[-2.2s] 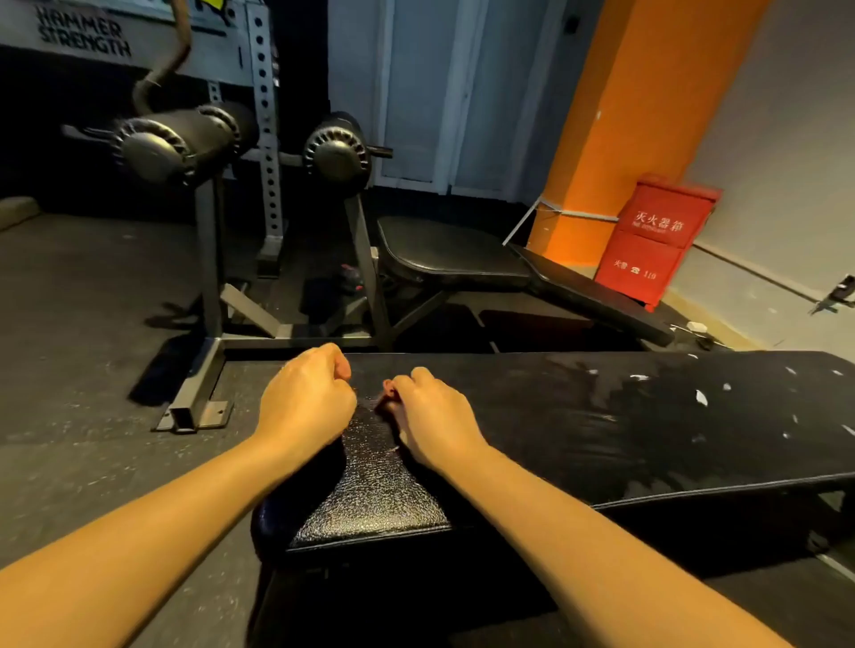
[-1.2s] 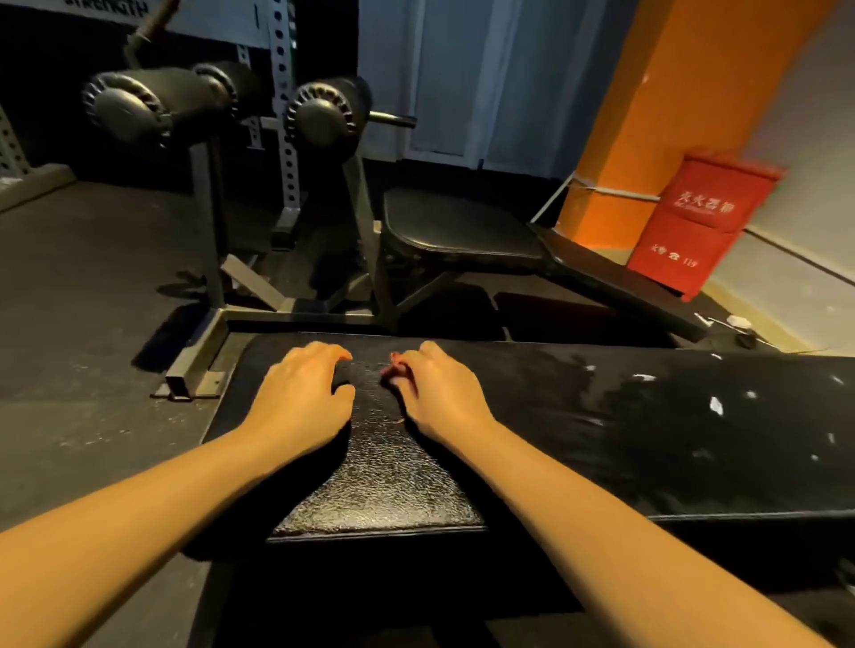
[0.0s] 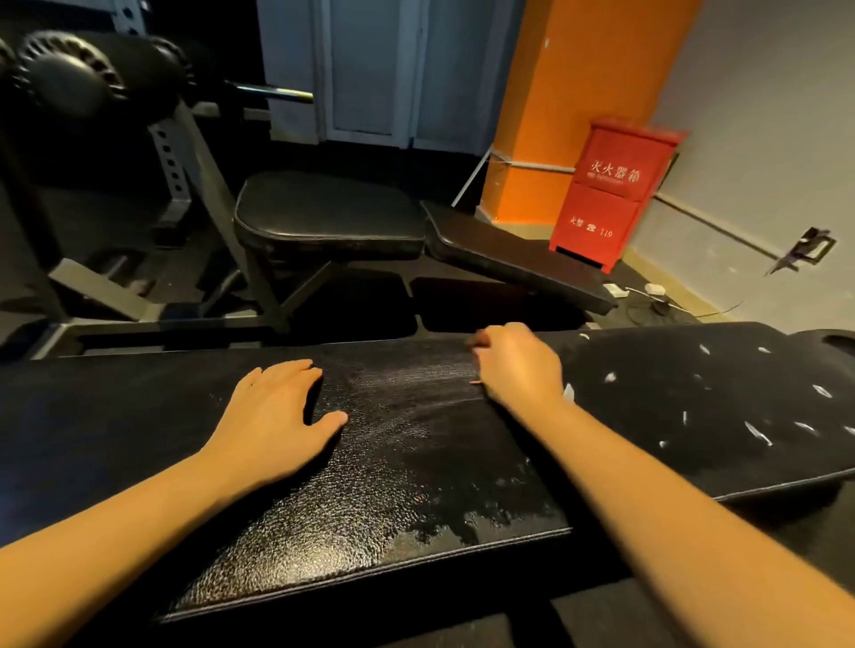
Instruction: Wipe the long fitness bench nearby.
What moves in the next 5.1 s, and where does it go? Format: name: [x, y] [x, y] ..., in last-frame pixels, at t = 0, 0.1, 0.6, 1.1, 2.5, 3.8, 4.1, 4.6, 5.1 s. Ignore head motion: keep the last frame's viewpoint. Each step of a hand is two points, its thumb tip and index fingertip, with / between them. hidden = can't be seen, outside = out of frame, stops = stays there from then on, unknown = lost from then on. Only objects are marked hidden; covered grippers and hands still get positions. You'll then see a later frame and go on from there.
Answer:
reddish-brown cleaning cloth: [480, 343] [559, 353] [541, 386] [551, 438] [449, 391] [413, 358] [607, 325] [567, 331] [573, 349]
left hand: [350, 412]/[319, 368] [351, 411]/[320, 367] [349, 430]/[327, 375] [365, 436]/[358, 378] [382, 441]/[359, 373] [387, 416]/[355, 347] stops
right hand: [485, 349]/[485, 346] [566, 355]/[571, 354] [544, 389]/[553, 382] [554, 443]/[554, 437] [448, 396]/[455, 392] [418, 364]/[421, 361] [608, 331]/[607, 339] [570, 332]/[575, 337] [573, 349]/[572, 356]

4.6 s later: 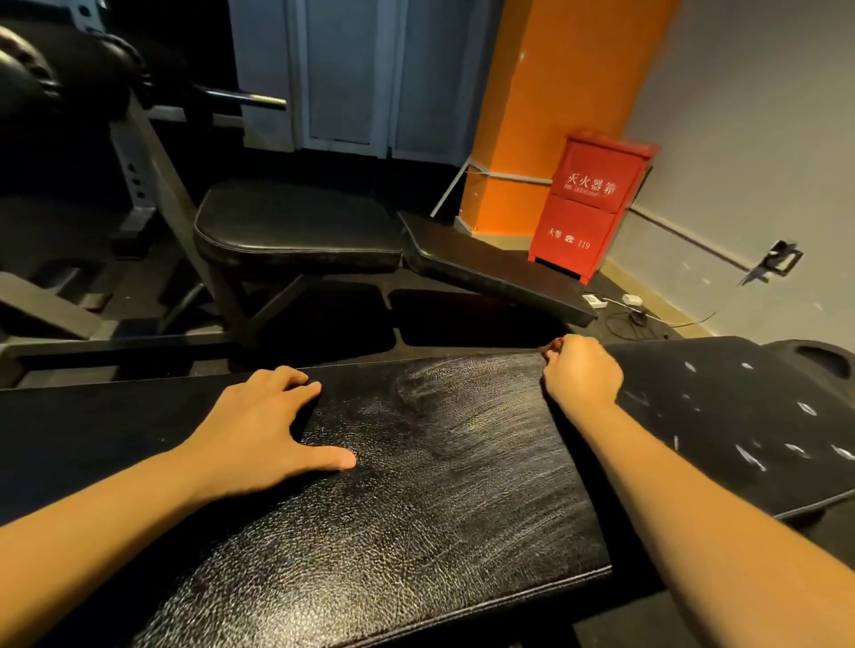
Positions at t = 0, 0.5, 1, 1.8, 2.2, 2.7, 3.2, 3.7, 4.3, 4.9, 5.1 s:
reddish-brown cleaning cloth: [552, 350] [559, 370] [528, 417] [520, 489] [690, 483] [653, 443] [617, 415] [585, 386] [532, 356] [452, 346] [384, 414]
left hand: [352, 460]/[323, 375] [352, 461]/[322, 377] [361, 463]/[327, 383] [389, 547]/[359, 417] [384, 548]/[357, 424] [385, 544]/[361, 422] [383, 552]/[361, 424] [368, 527]/[345, 398] [373, 512]/[347, 391] [370, 511]/[347, 386] [369, 513]/[340, 388]
right hand: [554, 351]/[560, 356] [559, 371]/[558, 377] [530, 418]/[523, 421] [525, 490]/[526, 481] [690, 483]/[688, 482] [657, 440]/[659, 436] [621, 420]/[620, 416] [586, 399]/[580, 392] [537, 369]/[532, 367] [454, 355]/[453, 352] [387, 416]/[381, 404]

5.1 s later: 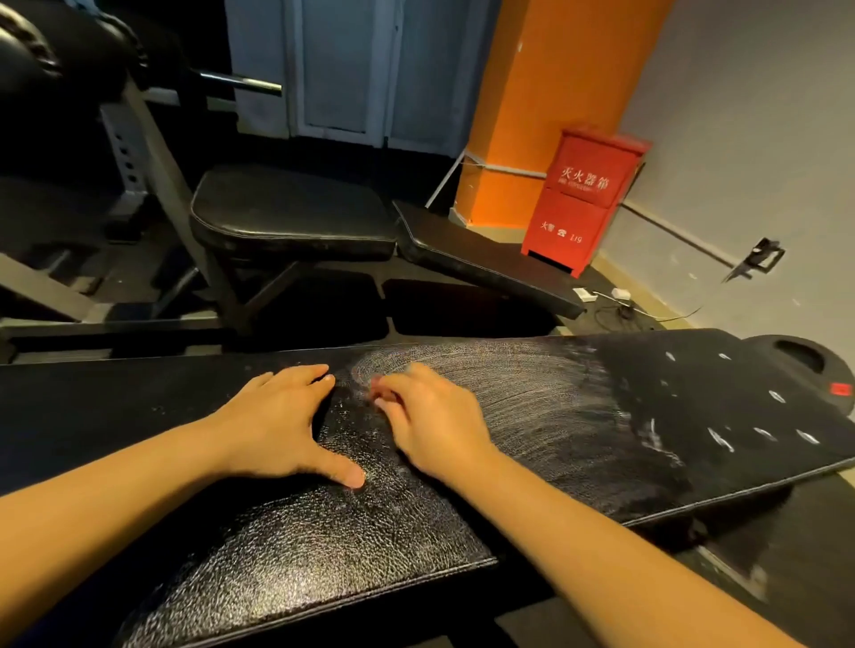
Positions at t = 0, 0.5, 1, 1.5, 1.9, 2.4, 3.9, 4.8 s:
reddish-brown cleaning cloth: [378, 393] [375, 422] [663, 382] [664, 392] [610, 423] [746, 409] [767, 375] [651, 396]
left hand: [364, 481]/[336, 369] [357, 487]/[333, 376] [510, 458]/[471, 389] [601, 449]/[526, 379] [635, 454]/[535, 378] [698, 483]/[581, 416] [726, 444]/[604, 385] [718, 446]/[610, 379]
right hand: [381, 395]/[375, 384] [376, 433]/[379, 420] [663, 386]/[662, 392] [670, 393]/[656, 389] [621, 426]/[607, 414] [757, 417]/[736, 409] [772, 377]/[756, 375] [663, 398]/[643, 392]

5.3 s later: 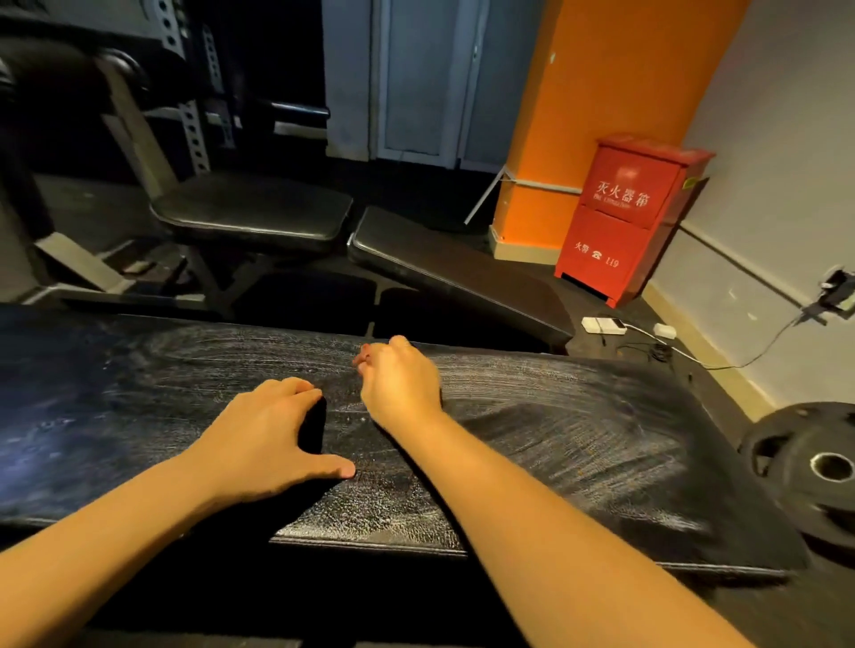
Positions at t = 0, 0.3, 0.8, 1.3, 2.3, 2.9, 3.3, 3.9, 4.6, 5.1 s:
reddish-brown cleaning cloth: [365, 357] [537, 354] [442, 383] [426, 452] [623, 485] [685, 403] [532, 439] [607, 436] [536, 465] [639, 470]
left hand: [360, 469]/[324, 407] [347, 471]/[321, 393] [352, 469]/[307, 426] [381, 451]/[383, 390] [517, 505]/[488, 418] [512, 507]/[476, 404] [513, 508]/[472, 402] [483, 497]/[454, 403] [460, 531]/[445, 427] [471, 531]/[452, 427]
right hand: [367, 369]/[367, 359] [540, 357]/[535, 356] [442, 384]/[433, 385] [432, 454]/[427, 435] [629, 494]/[613, 482] [686, 403]/[672, 402] [544, 446]/[528, 437] [619, 439]/[602, 431] [547, 471]/[535, 462] [651, 477]/[632, 470]

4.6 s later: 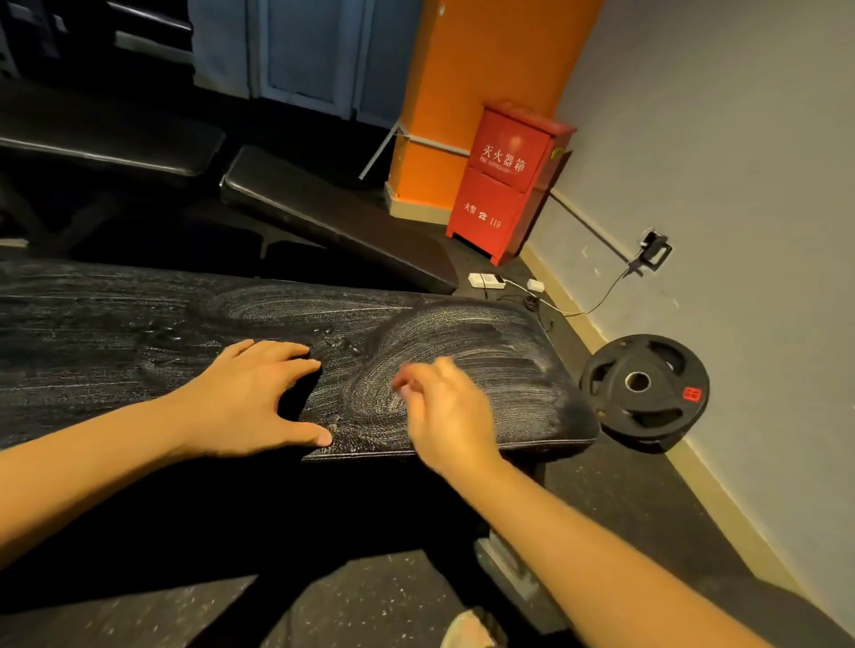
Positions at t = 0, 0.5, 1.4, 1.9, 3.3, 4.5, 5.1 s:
reddish-brown cleaning cloth: [405, 379] [489, 378] [358, 369] [245, 384] [326, 296] [310, 359] [279, 421]
left hand: [331, 432]/[324, 356] [341, 432]/[331, 356] [311, 425]/[299, 345] [212, 444]/[209, 354] [123, 461]/[122, 358] [187, 441]/[186, 379] [214, 434]/[214, 372]
right hand: [414, 383]/[405, 378] [497, 382]/[485, 379] [367, 377]/[358, 363] [265, 385]/[246, 378] [326, 295]/[322, 293] [321, 363]/[313, 356] [298, 431]/[291, 415]

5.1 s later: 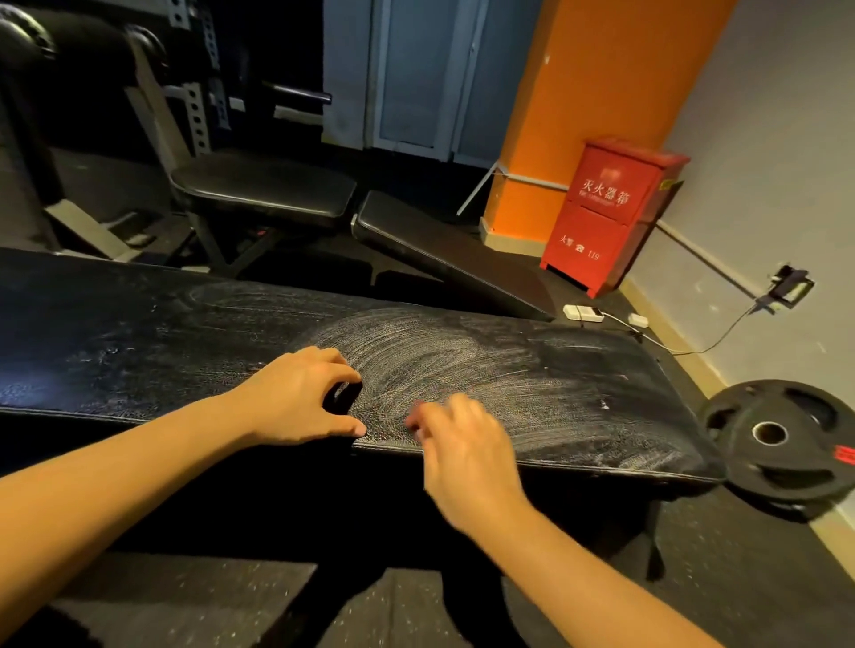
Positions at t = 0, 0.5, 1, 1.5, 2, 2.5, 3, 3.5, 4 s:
reddish-brown cleaning cloth: [417, 418] [514, 418] [386, 417] [327, 405] [349, 383] [293, 389] [289, 334] [322, 333] [381, 365]
left hand: [369, 422]/[364, 374] [378, 425]/[373, 376] [376, 396]/[383, 362] [326, 348]/[283, 357] [363, 408]/[365, 375] [284, 412]/[313, 390] [268, 347]/[290, 341] [305, 351]/[329, 338] [362, 377]/[387, 362]
right hand: [433, 428]/[425, 415] [519, 436]/[515, 424] [391, 361]/[369, 392] [342, 343]/[342, 361] [389, 364]/[387, 357] [388, 361]/[389, 352] [384, 360]/[407, 332] [386, 352]/[405, 330] [442, 347]/[453, 325]

